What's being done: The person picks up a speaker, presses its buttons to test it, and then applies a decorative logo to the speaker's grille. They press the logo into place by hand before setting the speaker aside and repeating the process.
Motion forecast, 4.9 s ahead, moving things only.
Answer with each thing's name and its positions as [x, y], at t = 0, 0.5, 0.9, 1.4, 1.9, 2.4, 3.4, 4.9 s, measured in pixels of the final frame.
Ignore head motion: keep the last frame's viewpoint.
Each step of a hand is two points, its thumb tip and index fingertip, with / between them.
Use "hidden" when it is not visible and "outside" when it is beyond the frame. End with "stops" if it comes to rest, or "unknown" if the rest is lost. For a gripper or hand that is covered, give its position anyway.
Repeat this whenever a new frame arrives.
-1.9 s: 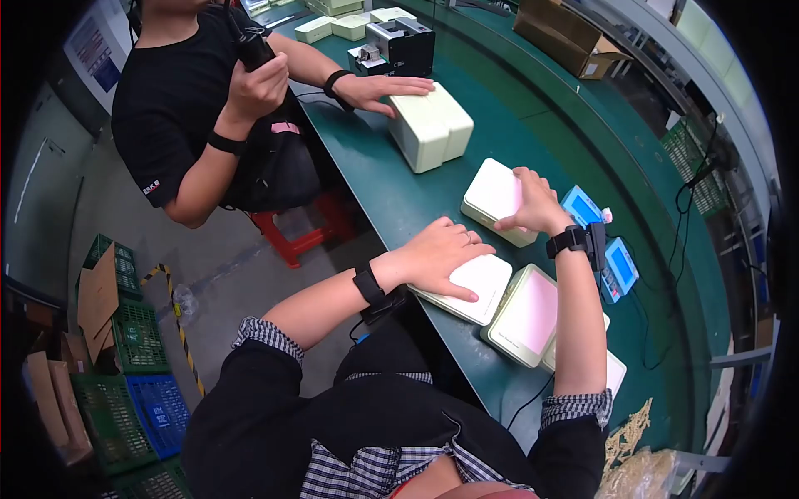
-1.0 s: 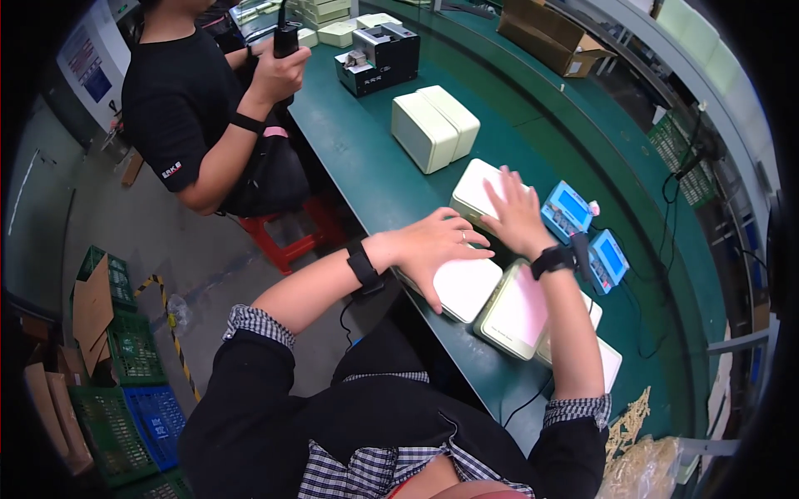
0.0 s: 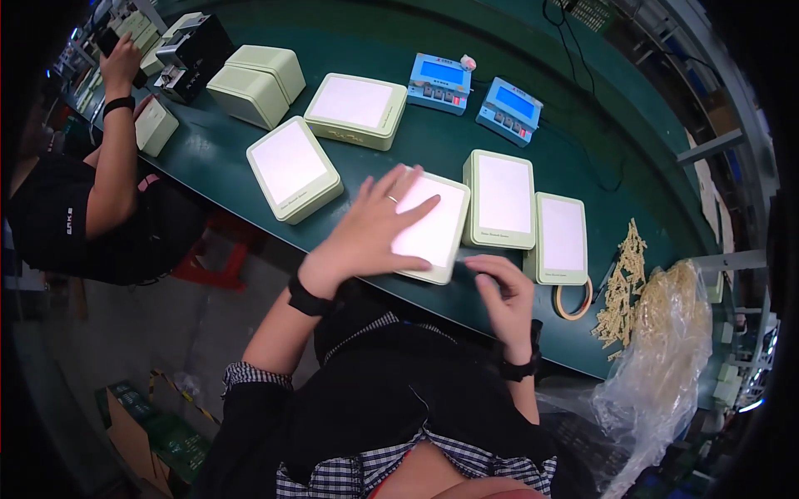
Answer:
pale green speaker with screen: [424, 225] [440, 209] [482, 210] [622, 424] [618, 293] [569, 209] [571, 208] [544, 195]
pale green speaker with screen: [501, 200] [501, 200] [501, 200] [601, 331] [502, 204] [437, 157] [438, 150] [417, 147]
left hand: [415, 251]/[426, 186] [439, 230]/[428, 169] [468, 235]/[457, 161] [584, 381]/[615, 352] [477, 264]/[504, 216] [427, 207]/[428, 153] [428, 200]/[427, 143] [410, 195]/[406, 141]
right hand: [472, 283]/[465, 262] [452, 248]/[467, 207] [478, 244]/[475, 193] [623, 407]/[629, 358] [646, 346]/[632, 261] [590, 277]/[577, 209] [582, 302]/[573, 224] [566, 281]/[553, 207]

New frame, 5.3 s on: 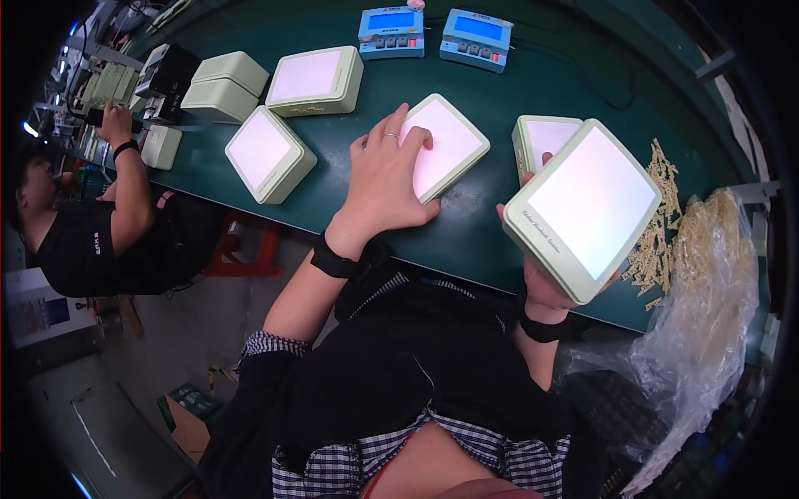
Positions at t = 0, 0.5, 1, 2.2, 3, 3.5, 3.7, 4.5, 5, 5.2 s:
pale green speaker with screen: [583, 211] [614, 233] [628, 311] [621, 304] [609, 305] [550, 281] [538, 257] [549, 238] stops
pale green speaker with screen: [436, 147] [450, 151] [515, 202] [508, 198] [507, 195] [492, 214] [492, 213] [511, 218] stops
left hand: [426, 196]/[426, 142] [439, 200]/[442, 148] [500, 242]/[511, 204] [479, 241]/[507, 197] [501, 235]/[504, 190] [493, 219]/[478, 185] [495, 213]/[477, 186] [508, 214]/[494, 181] stops
right hand: [612, 262]/[585, 195] [643, 289]/[620, 210] [646, 364]/[644, 280] [636, 356]/[631, 287] [615, 365]/[621, 307] [557, 298]/[558, 259] [544, 263]/[563, 236] [498, 281]/[555, 214] stops

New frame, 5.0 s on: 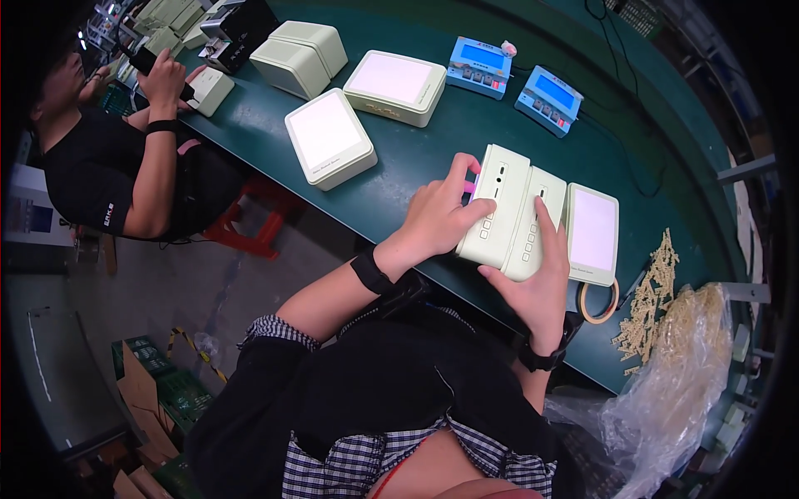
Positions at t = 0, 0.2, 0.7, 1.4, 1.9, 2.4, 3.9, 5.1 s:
pale green speaker with screen: [534, 222] [533, 221] [536, 214] [529, 205] [535, 218] [540, 197] [691, 178] [726, 228]
pale green speaker with screen: [492, 205] [491, 205] [494, 204] [489, 197] [484, 205] [495, 191] [681, 172] [722, 218]
pale green speaker with screen: [395, 87] [395, 87] [395, 87] [395, 87] [395, 87] [404, 83] [465, 192] [461, 185]
left hand: [490, 203]/[473, 171] [490, 203]/[473, 170] [491, 204]/[472, 171] [493, 197]/[474, 164] [411, 126]/[376, 75] [419, 133]/[401, 72] [461, 256]/[493, 187] [462, 223]/[460, 149]
right hand: [487, 269]/[540, 197] [486, 269]/[539, 198] [492, 268]/[539, 192] [496, 261]/[544, 193] [487, 257]/[541, 219] [487, 233]/[545, 199] [684, 179]/[710, 189] [506, 350]/[503, 291]

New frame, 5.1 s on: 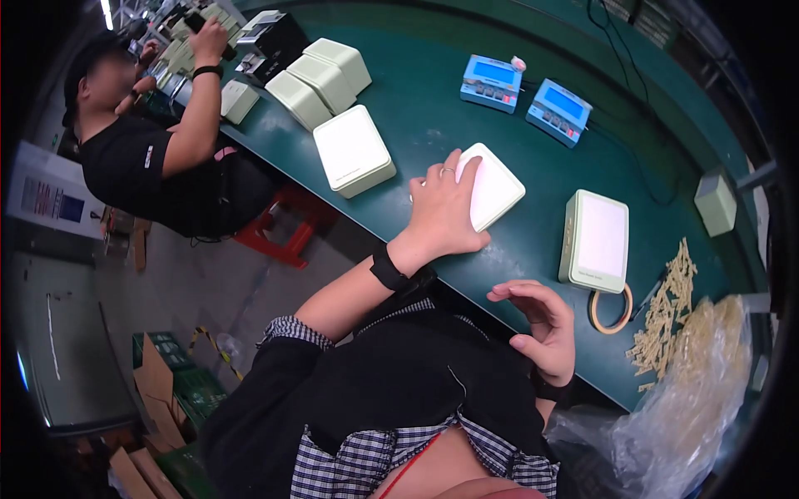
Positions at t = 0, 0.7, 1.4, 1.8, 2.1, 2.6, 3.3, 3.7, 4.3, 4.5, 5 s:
pale green speaker with screen: [474, 191] [534, 214] [589, 233] [599, 243] [583, 243] [575, 252] [650, 276] [730, 225] [703, 185] [706, 193] [709, 197]
group of pale green speakers: [318, 82] [318, 82] [318, 82] [322, 76] [321, 78] [325, 100] [392, 129] [429, 157] stops
left hand: [476, 228]/[472, 157] [441, 166]/[421, 118] [470, 140]/[436, 85] [345, 41]/[295, 53] [352, 51]/[306, 47] [334, 82]/[303, 59] [397, 143]/[412, 77] [445, 189]/[465, 108] [438, 192]/[464, 111] stops
right hand: [507, 344]/[507, 286] [578, 268]/[549, 214] [631, 294]/[592, 221] [632, 298]/[598, 232] [616, 297]/[584, 251] [610, 282]/[558, 226] [662, 332]/[651, 269] [748, 243]/[738, 233] [716, 177]/[715, 185] [722, 180]/[714, 183] [725, 177]/[717, 184]

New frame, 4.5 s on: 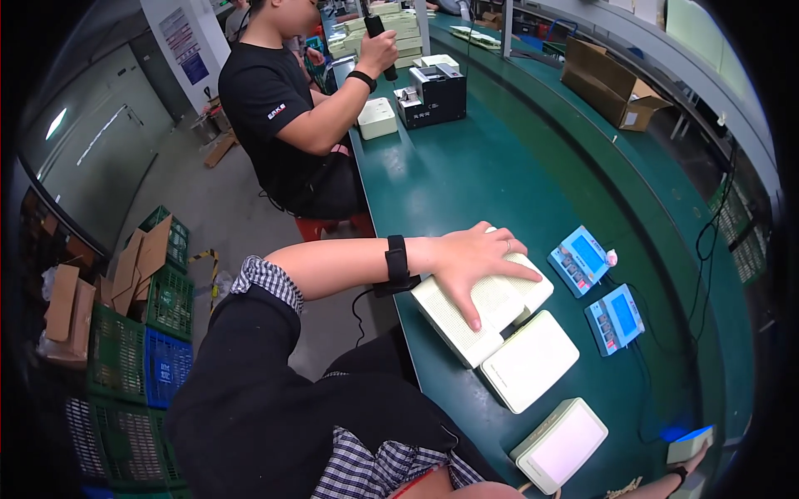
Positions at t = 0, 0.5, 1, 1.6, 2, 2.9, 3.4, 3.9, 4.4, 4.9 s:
pale green speaker with screen: [689, 445] [688, 450] [686, 458] [675, 484] stops
group of pale green speakers: [482, 296] [482, 297] [476, 302] [491, 311] [487, 314] [482, 307] stops
bunch of gold script logos: hidden hidden hidden outside outside [512, 338] [525, 321] [525, 331] [519, 321] [565, 339]
gold script logo: hidden hidden hidden hidden hidden [508, 330] [515, 278] [514, 285] [514, 293] [503, 236]
left hand: [470, 330]/[538, 278] [467, 329]/[538, 278] [468, 331]/[535, 277] [466, 320]/[532, 266] [468, 320]/[529, 266] [494, 315]/[515, 314] [511, 272]/[516, 268] [510, 292]/[519, 275] [507, 280]/[510, 271] [510, 233]/[508, 230]
right hand: [711, 439]/[704, 438] [715, 437]/[705, 440] [717, 434]/[711, 442] outside outside [499, 342]/[507, 315] [522, 330]/[520, 307] [530, 314]/[523, 321] [511, 291]/[517, 290] [569, 299]/[564, 293]

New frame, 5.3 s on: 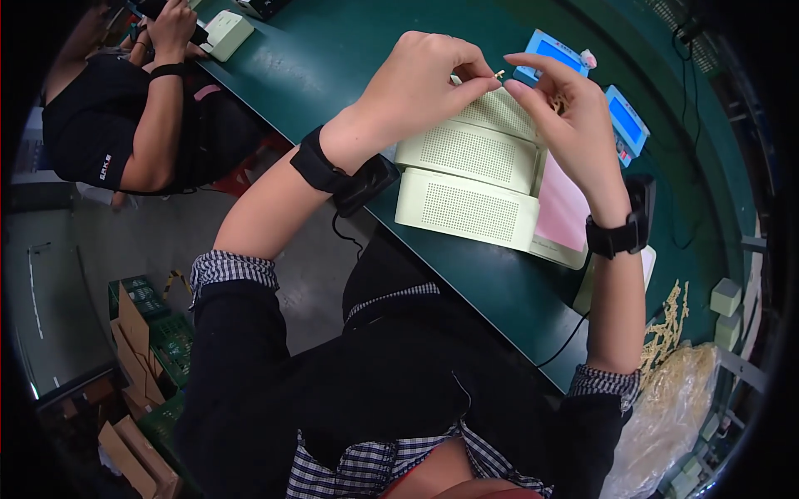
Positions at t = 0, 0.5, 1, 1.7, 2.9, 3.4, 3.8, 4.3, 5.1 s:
bunch of gold script logos: [557, 104] [547, 105] [547, 109] hidden hidden [600, 369] [574, 379] [568, 390] [581, 377]
gold script logo: [492, 79] [486, 92] [486, 93] [487, 107] [466, 98] [446, 83] hidden hidden [456, 94]
left hand: [491, 84]/[484, 77] [459, 90]/[467, 85] [461, 93]/[471, 79] [454, 118]/[460, 98] [481, 88]/[464, 85] [467, 88]/[447, 90] [444, 69]/[424, 75] [396, 50]/[377, 59] [481, 102]/[444, 95]
right hand: [512, 86]/[510, 68] [511, 88]/[508, 84] [511, 94]/[509, 89] [500, 101]/[527, 108] [591, 142]/[598, 136] [602, 340]/[614, 342] [577, 346]/[587, 350] [561, 361]/[575, 361] [588, 352]/[588, 352]

